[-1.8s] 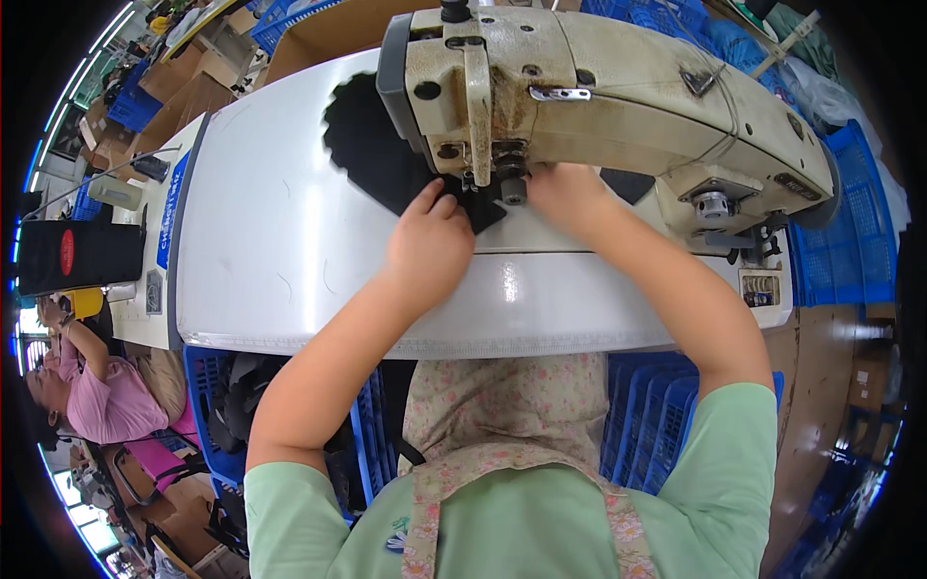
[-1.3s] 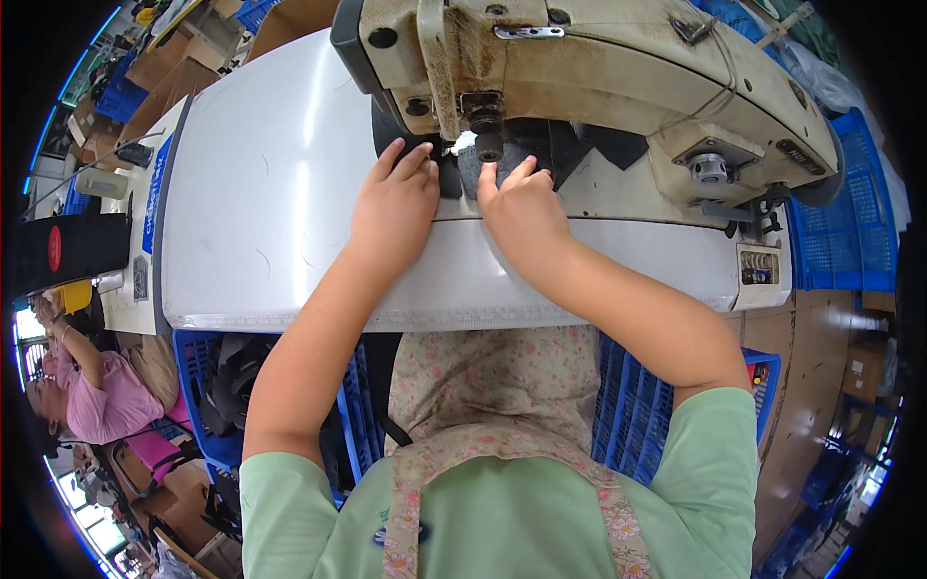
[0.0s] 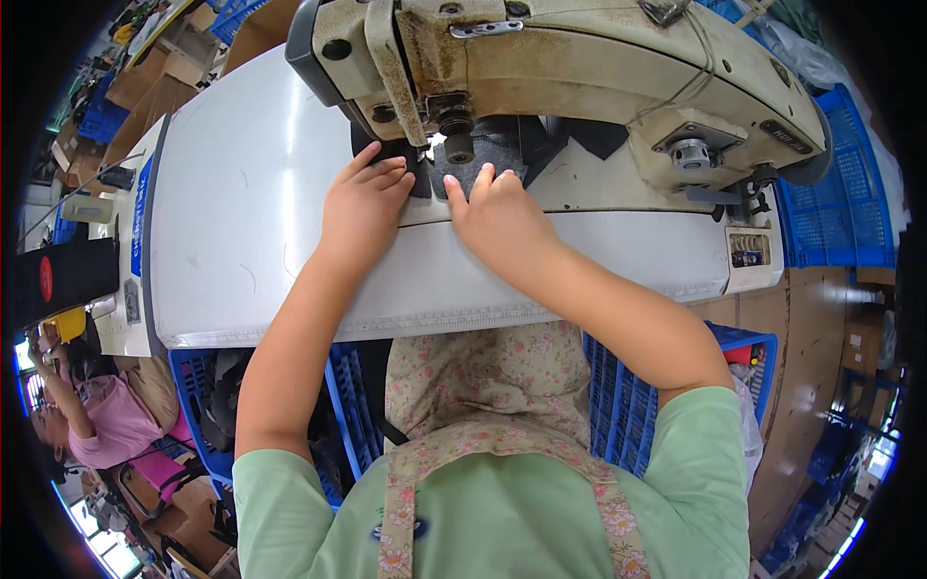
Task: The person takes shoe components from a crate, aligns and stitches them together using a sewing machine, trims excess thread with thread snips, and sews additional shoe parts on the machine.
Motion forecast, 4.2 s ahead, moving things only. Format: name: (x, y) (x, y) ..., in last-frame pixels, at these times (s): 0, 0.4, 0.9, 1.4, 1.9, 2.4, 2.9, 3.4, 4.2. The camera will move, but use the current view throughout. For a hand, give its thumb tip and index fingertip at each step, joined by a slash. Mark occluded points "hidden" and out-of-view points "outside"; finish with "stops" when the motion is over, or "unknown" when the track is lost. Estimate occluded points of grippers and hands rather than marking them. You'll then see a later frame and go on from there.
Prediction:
black shoe upper: (427, 159) (429, 154) (455, 139) (487, 131) (492, 129) (492, 129) (488, 127) (446, 128) (266, 175)
black thread snips: (746, 259) (746, 259) (746, 259) (746, 259) (746, 259) (746, 259) (746, 259) (746, 259) (559, 221)
left hand: (397, 192)/(407, 176) (397, 188)/(408, 172) (397, 167)/(411, 147) (398, 150)/(400, 144) (396, 150)/(402, 139) (396, 149)/(400, 145) (393, 149)/(397, 145) (380, 142)/(389, 117) (321, 217)/(320, 180)
right hand: (483, 206)/(451, 177) (480, 202)/(455, 174) (470, 186)/(459, 165) (468, 176)/(457, 154) (467, 172)/(452, 149) (469, 177)/(452, 147) (464, 175)/(452, 150) (698, 240)/(696, 229) (565, 237)/(559, 208)

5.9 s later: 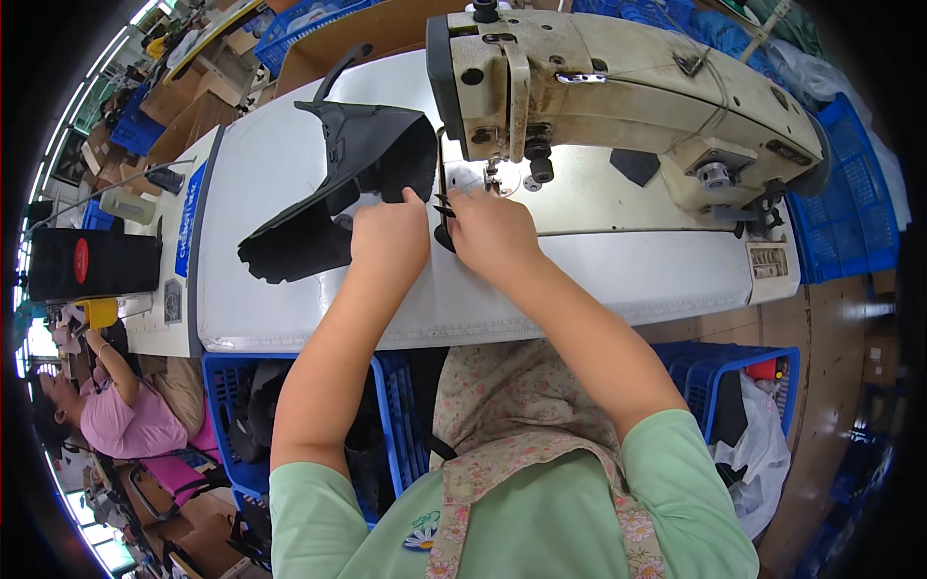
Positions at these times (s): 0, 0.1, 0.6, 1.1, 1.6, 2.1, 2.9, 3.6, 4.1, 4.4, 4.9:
black shoe upper: (345, 181) (348, 181) (334, 205) (302, 255) (303, 256) (299, 267) (297, 268) (294, 268) (297, 266) (299, 265) (218, 305)
black thread snips: (445, 210) (445, 209) (464, 214) (403, 230) (393, 223) (379, 238) (346, 242) (338, 240) (341, 240) (334, 240) (469, 250)
left hand: (403, 227)/(406, 191) (405, 226)/(407, 190) (378, 263)/(386, 222) (357, 316)/(362, 268) (358, 325)/(364, 275) (352, 348)/(362, 295) stops
right hand: (458, 220)/(458, 201) (456, 221)/(456, 203) (467, 224)/(463, 199) (399, 245)/(402, 211) (382, 238)/(387, 214) (396, 257)/(387, 221) (378, 262)/(351, 226) (380, 254)/(337, 231) (383, 255)/(339, 229) (382, 253)/(336, 228) (439, 272)/(432, 237)

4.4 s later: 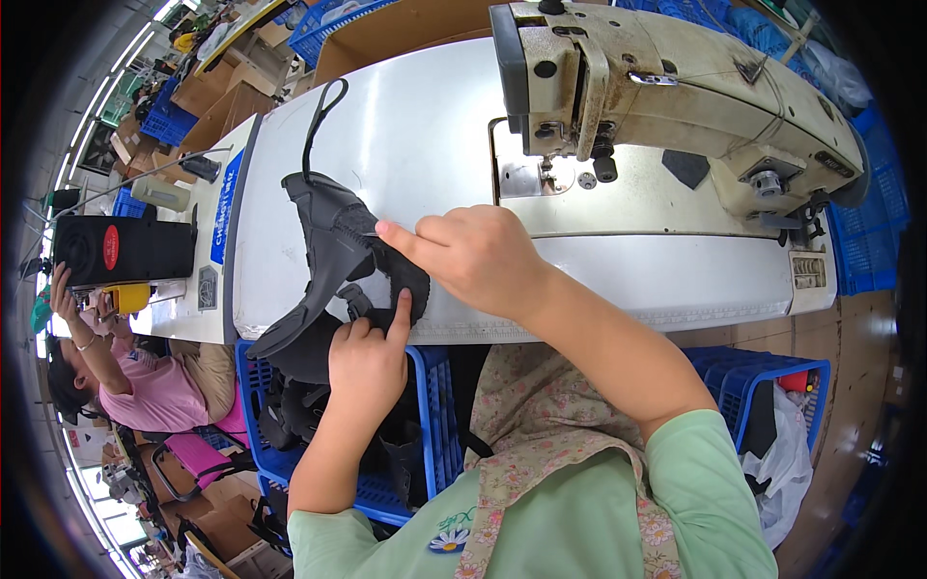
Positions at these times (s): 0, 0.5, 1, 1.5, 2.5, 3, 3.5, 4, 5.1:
black shoe upper: (339, 261) (253, 301) (253, 412) (265, 432) hidden hidden hidden hidden hidden
black thread snips: (377, 236) (468, 281) (469, 277) (468, 279) (533, 340) (800, 265) (801, 279) stops
black shoe upper: hidden hidden (308, 422) (308, 422) (280, 433) (242, 356) (344, 312) (365, 327) (439, 343)
black fabric shoe tongue: hidden hidden hidden hidden hidden (760, 396) (755, 409) (753, 411) (580, 442)
left hand: (392, 345)/(403, 295) (295, 369)/(288, 347) (243, 442)/(234, 440) (317, 416)/(306, 412) (208, 450)/(210, 440) (202, 337)/(204, 319) (243, 291)/(239, 266) (254, 332)/(238, 306) (353, 313)/(360, 296)
right hand: (427, 251)/(381, 225) (483, 270)/(477, 235) (491, 265)/(487, 231) (488, 266)/(481, 234) (526, 342)/(521, 300) (794, 262)/(794, 245) (747, 416)/(765, 396) (739, 429)/(765, 411) (618, 476)/(559, 407)

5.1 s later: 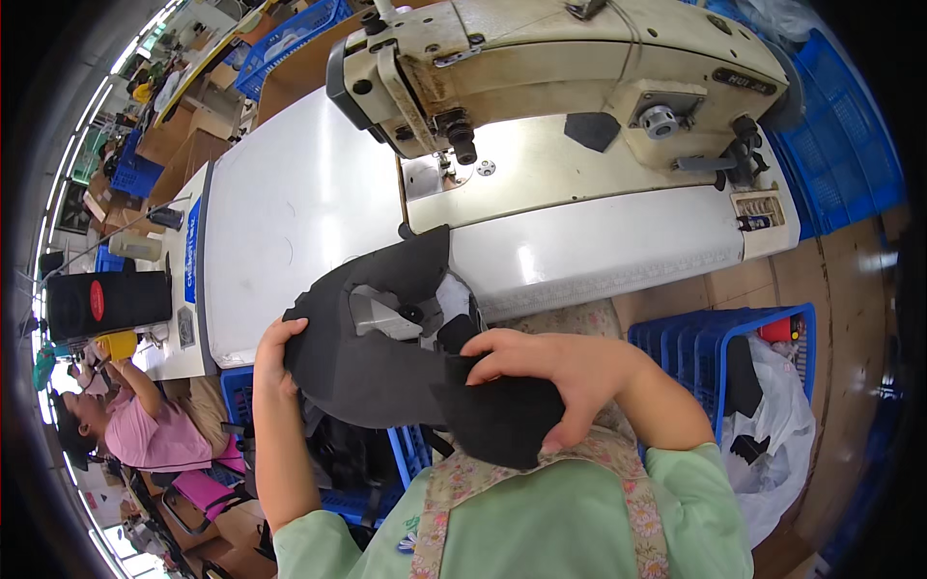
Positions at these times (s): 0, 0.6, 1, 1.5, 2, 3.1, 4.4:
black shoe upper: (377, 340) (387, 337) (439, 304) (434, 304) (439, 305) (454, 309) (463, 293)
black fabric shoe tongue: (504, 417) (441, 447) (491, 209) (510, 203) (513, 180) (507, 173) (502, 164)
left hand: (302, 324)/(309, 308) (399, 284)/(438, 243) (415, 256)/(431, 226) (413, 255)/(430, 223) (417, 253)/(436, 218) (424, 247)/(446, 207) (429, 233)/(453, 194)
right hand: (551, 450)/(473, 383) (514, 455)/(446, 375) (530, 245)/(500, 192) (498, 235)/(488, 206) (486, 228)/(470, 211) (489, 225)/(471, 216) (489, 209)/(470, 198)

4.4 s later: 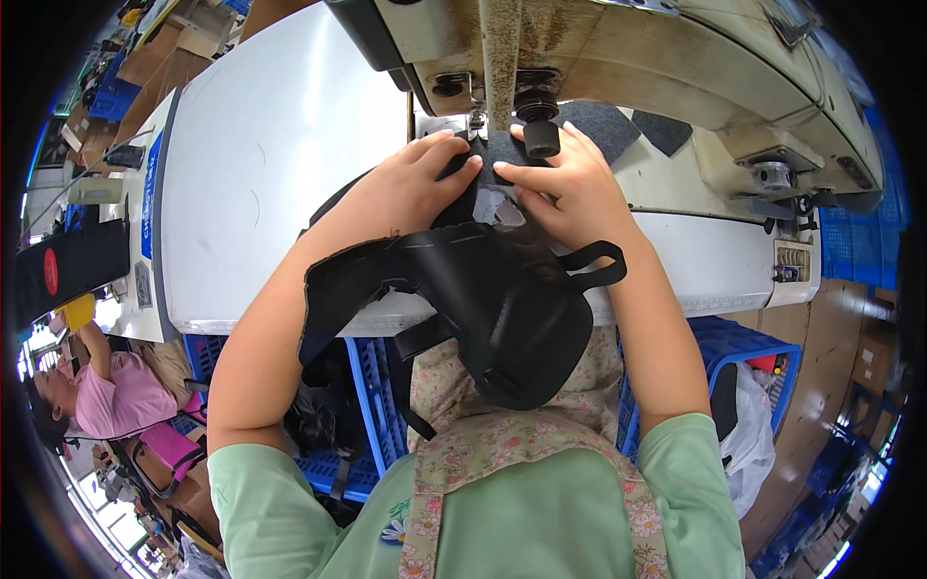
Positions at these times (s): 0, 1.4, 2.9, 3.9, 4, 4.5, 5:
black shoe upper: (471, 282) (471, 272) (477, 241) (470, 210) (478, 202) (381, 187) (395, 192)
black fabric shoe tongue: (558, 142) (564, 141) (574, 126) (562, 111) (578, 114) (576, 174) (566, 179)
left hand: (441, 205)/(481, 161) (448, 201)/(478, 159) (452, 166)/(458, 149) (427, 138)/(433, 133) (340, 173)/(362, 140) (262, 86)/(351, 111) (455, 253)/(380, 169)
right hand: (523, 188)/(502, 171) (523, 187)/(501, 173) (513, 167)/(512, 169) (511, 137)/(502, 136) (519, 135)/(515, 138) (474, 181)/(484, 176) (479, 195)/(476, 171)

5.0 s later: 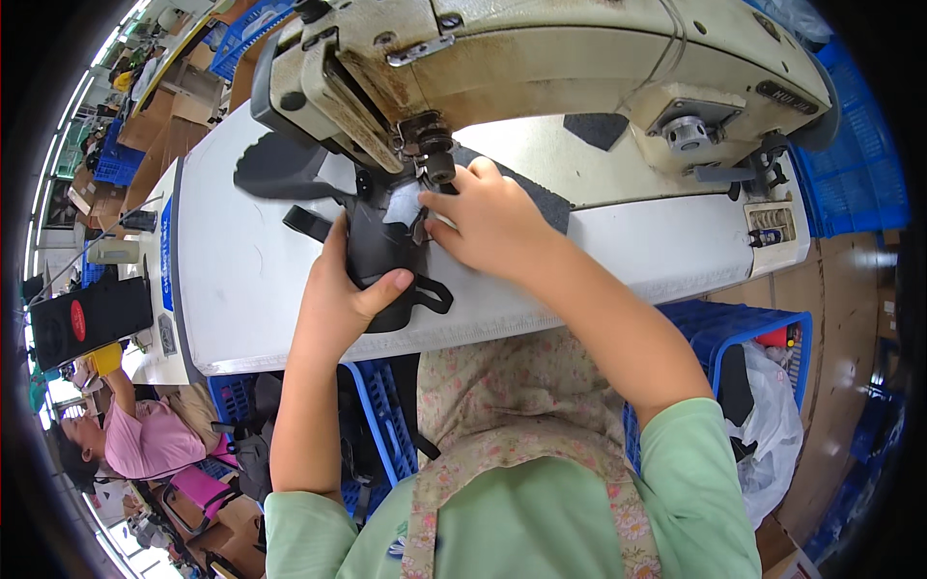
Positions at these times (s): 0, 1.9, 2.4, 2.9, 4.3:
black shoe upper: (365, 232) (383, 226) (392, 227) (399, 225) (379, 238)
black fabric shoe tongue: (514, 195) (487, 233) (485, 225) (487, 219) (483, 214)
left hand: (416, 275)/(353, 214) (445, 301)/(426, 240) (456, 298)/(431, 231) (460, 301)/(433, 243) (427, 261)/(422, 224)
right hand: (438, 224)/(435, 203) (471, 235)/(467, 181) (480, 231)/(475, 178) (481, 232)/(475, 181) (499, 227)/(487, 202)

